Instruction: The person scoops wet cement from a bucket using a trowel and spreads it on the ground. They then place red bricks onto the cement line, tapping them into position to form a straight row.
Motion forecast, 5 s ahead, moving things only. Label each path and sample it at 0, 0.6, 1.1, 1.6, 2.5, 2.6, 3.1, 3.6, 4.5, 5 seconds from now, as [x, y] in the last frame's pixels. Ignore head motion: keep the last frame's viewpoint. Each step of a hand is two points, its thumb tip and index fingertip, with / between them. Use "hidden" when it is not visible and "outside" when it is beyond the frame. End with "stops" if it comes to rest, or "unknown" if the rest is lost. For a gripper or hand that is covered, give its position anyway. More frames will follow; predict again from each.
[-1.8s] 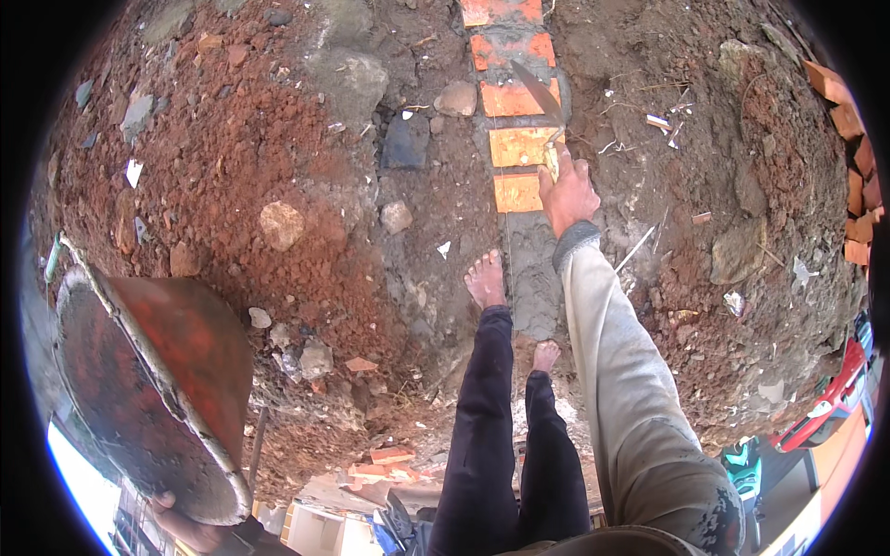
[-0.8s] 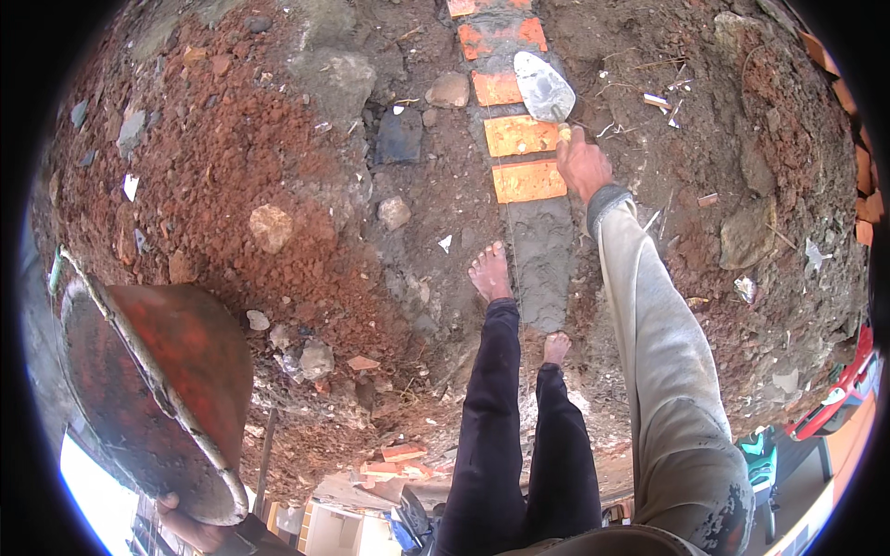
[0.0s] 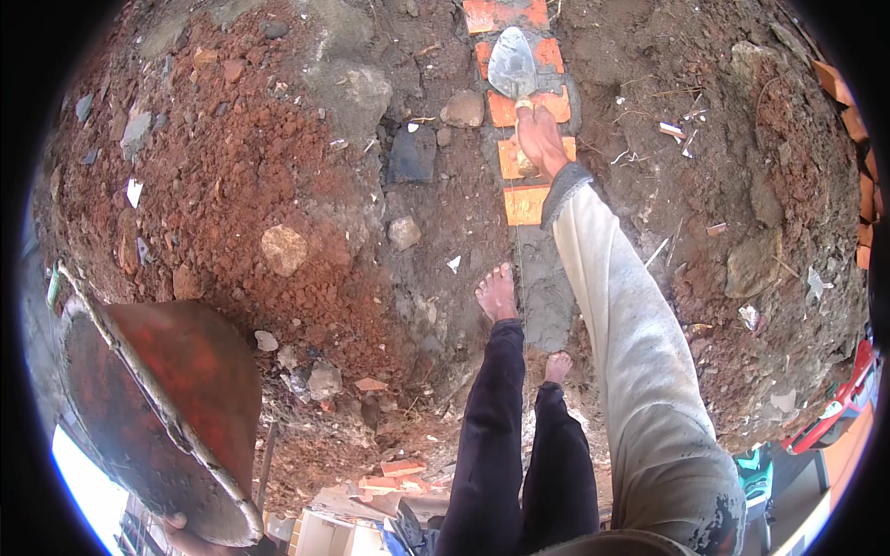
orange cement bucket: [164, 410] [167, 421] [167, 415] [204, 408] outside outside [444, 540] [413, 526] [399, 530] [330, 491]
wooden-handled trowel: [515, 78] [533, 79] [544, 78] [569, 352] [566, 503] [550, 515] [519, 499] [450, 517] [431, 519] [590, 365]
left hand: [174, 507]/[168, 480] [177, 514]/[167, 482] [185, 516]/[170, 479] [226, 529]/[189, 507] outside outside [432, 554]/[427, 553] [411, 546]/[403, 546] [400, 554]/[392, 551] [344, 546]/[319, 539]
right hand: [520, 110]/[523, 116] [542, 103]/[541, 117] [552, 104]/[564, 115] [590, 448]/[611, 415] [572, 519]/[571, 503] [555, 530]/[553, 513] [528, 512]/[528, 497] [488, 532]/[495, 520] [466, 537]/[469, 524] [627, 395]/[623, 392]

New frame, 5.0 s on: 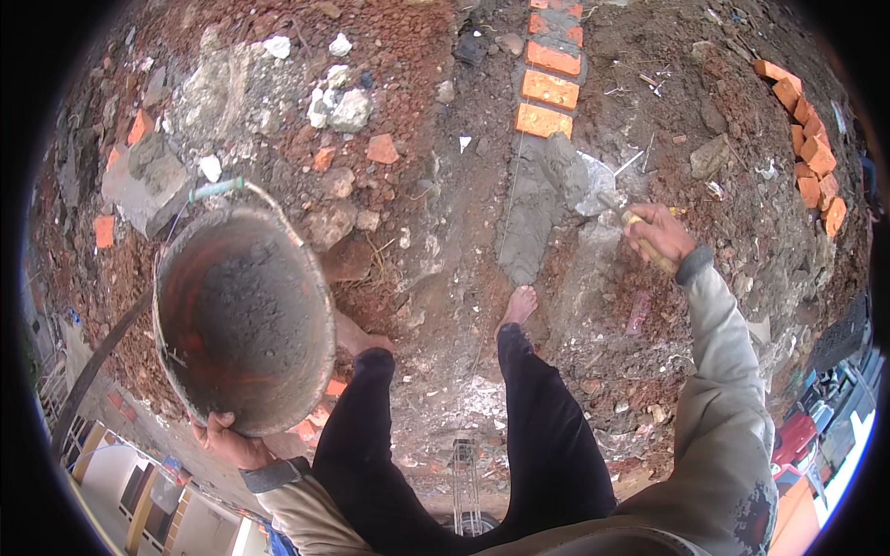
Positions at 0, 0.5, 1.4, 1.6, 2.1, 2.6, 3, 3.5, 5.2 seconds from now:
orange cement bucket: [245, 317] [229, 330] [222, 339] [221, 340] [221, 339] [224, 336] stops
wooden-handled trowel: [595, 192] [587, 79] [574, 75] [568, 80] [571, 86] [568, 81] [569, 81] [580, 90] [547, 96]
left hand: [225, 416]/[195, 393] [198, 406]/[175, 389] [194, 411]/[176, 391] [190, 415]/[172, 397] [194, 412]/[174, 392] [193, 412]/[175, 390] [194, 410]/[174, 390] [191, 407]/[169, 387] [187, 394]/[178, 383]
right hand: [630, 227]/[625, 231] [599, 117]/[604, 107] [586, 109]/[592, 101] [584, 121]/[588, 109] [593, 116]/[593, 106] [588, 113]/[590, 102] [589, 118]/[592, 108] [588, 130]/[597, 122] [556, 106]/[559, 117]

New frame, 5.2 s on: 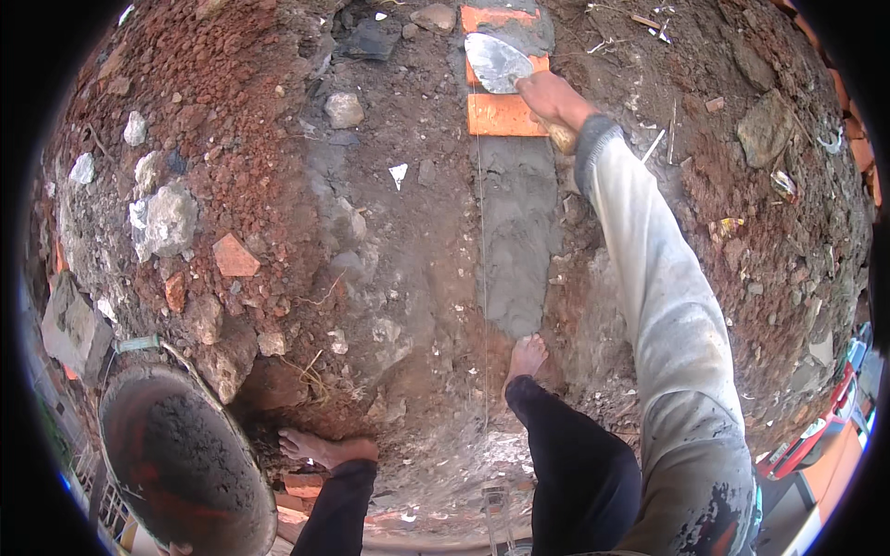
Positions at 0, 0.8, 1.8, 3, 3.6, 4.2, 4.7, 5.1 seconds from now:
orange cement bucket: [186, 461] [186, 467] [196, 472] [196, 476] [199, 449] [196, 459] stops
wooden-handled trowel: [506, 69] [509, 97] [206, 422] [369, 466] [551, 81] [546, 90] [541, 93] [558, 119]
left hand: [173, 535]/[164, 520] [178, 546]/[158, 523] [206, 529]/[177, 507] [178, 540]/[176, 511] [173, 536]/[159, 522] [165, 538]/[164, 522] [167, 539]/[164, 527] [169, 544]/[161, 533]
right hand: [521, 81]/[531, 96] [522, 100]/[522, 116] [262, 461]/[242, 439] [455, 541]/[436, 502] [591, 139]/[597, 125] [592, 135]/[594, 129] [587, 139]/[587, 131] [584, 159]/[587, 143]

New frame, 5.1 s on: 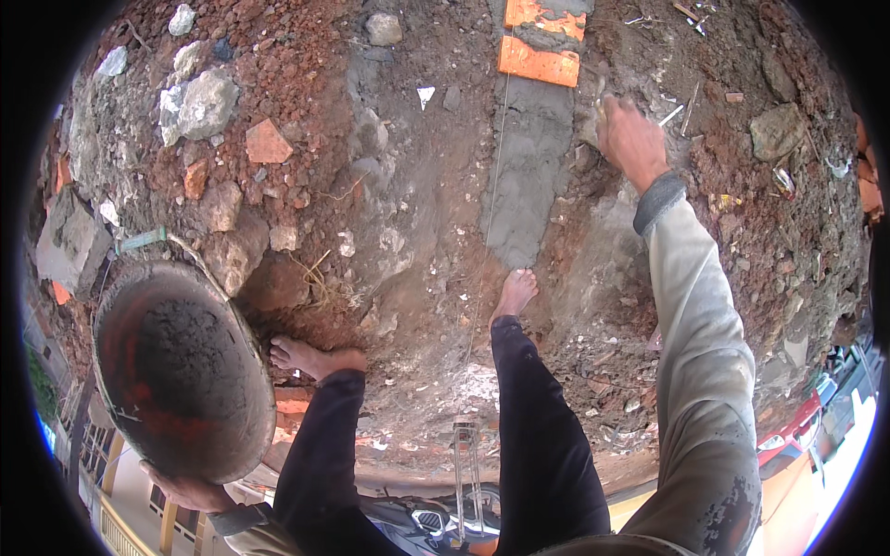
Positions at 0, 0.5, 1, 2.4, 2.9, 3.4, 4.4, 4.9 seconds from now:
wooden-handled trowel: [591, 76] [585, 54] [579, 55] [563, 78] [540, 67] [551, 87] [555, 54] [480, 322]
left hand: [151, 465]/[143, 454] [149, 461]/[142, 447] [148, 465]/[143, 452] [146, 462]/[137, 449] [148, 459]/[137, 447] [149, 458]/[137, 447] [150, 447]/[134, 434] [165, 440]/[151, 421]
right hand: [608, 116]/[613, 104] [619, 101]/[617, 88] [607, 106]/[610, 95] [569, 91]/[564, 106] [549, 83]/[552, 107] [557, 104]/[560, 122] [562, 78]/[554, 98] [496, 395]/[501, 361]

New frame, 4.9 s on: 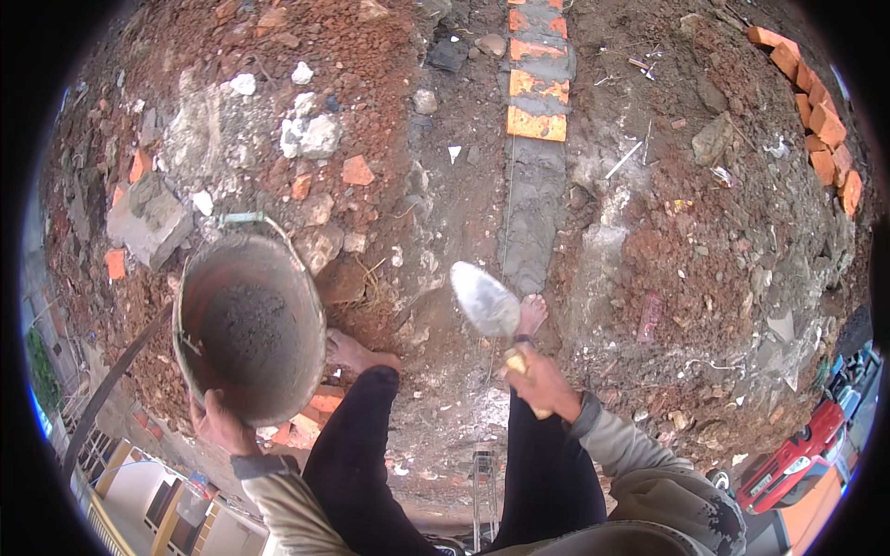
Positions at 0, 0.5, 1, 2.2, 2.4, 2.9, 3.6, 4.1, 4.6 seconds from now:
orange cement bucket: [250, 328] [332, 356] [488, 390] outside hidden hidden hidden hidden hidden
wooden-handled trowel: [494, 313] [362, 374] [491, 352] [657, 526] outside outside [770, 555] hidden hidden
left hand: [212, 395]/[202, 378] [279, 427]/[268, 410] [387, 441]/[370, 452] unknown
right hand: [507, 369]/[511, 346] [411, 406]/[412, 385] [504, 420]/[509, 392] [650, 544]/[646, 522] outside outside outside unknown

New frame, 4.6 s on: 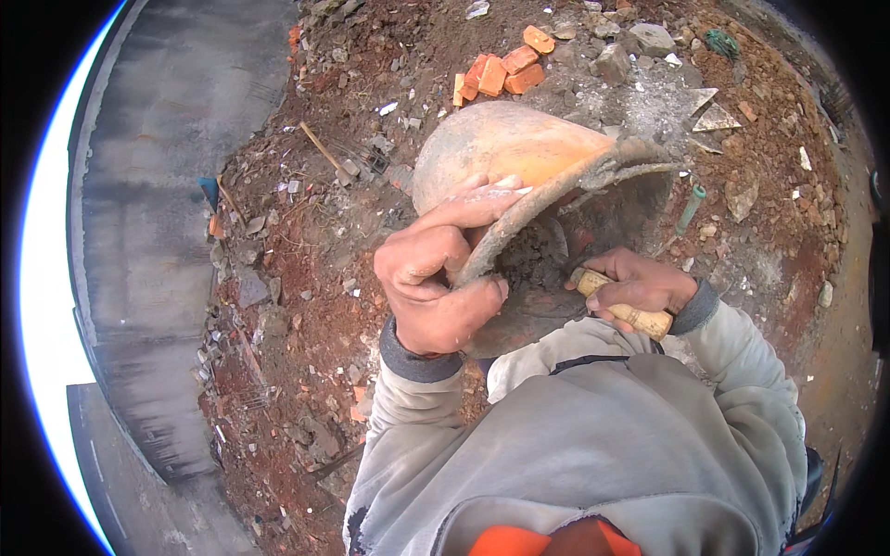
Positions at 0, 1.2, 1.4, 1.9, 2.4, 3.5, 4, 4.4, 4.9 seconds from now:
orange cement bucket: [535, 208] [466, 254] [488, 257] [530, 223] [550, 215] [609, 169] [628, 80] [638, 88] [638, 88]
wooden-handled trowel: [584, 279] [534, 224] [539, 275] [561, 278] [676, 319] [649, 217] [652, 94] [668, 114] [649, 105]
left hand: [491, 286]/[456, 281] [453, 279]/[437, 292] [467, 280]/[453, 291] [506, 265]/[490, 273] [598, 263]/[591, 260] [600, 170]/[590, 176] [610, 106]/[606, 112] [527, 275]/[523, 277] [514, 415]/[509, 431]
right hand: [594, 301]/[585, 298] [565, 267]/[565, 250] [578, 307]/[580, 286] [591, 305]/[599, 293] [641, 306]/[631, 299] [664, 234]/[665, 217] [666, 117]/[660, 103] [676, 116]/[678, 117] [627, 148]/[625, 139]

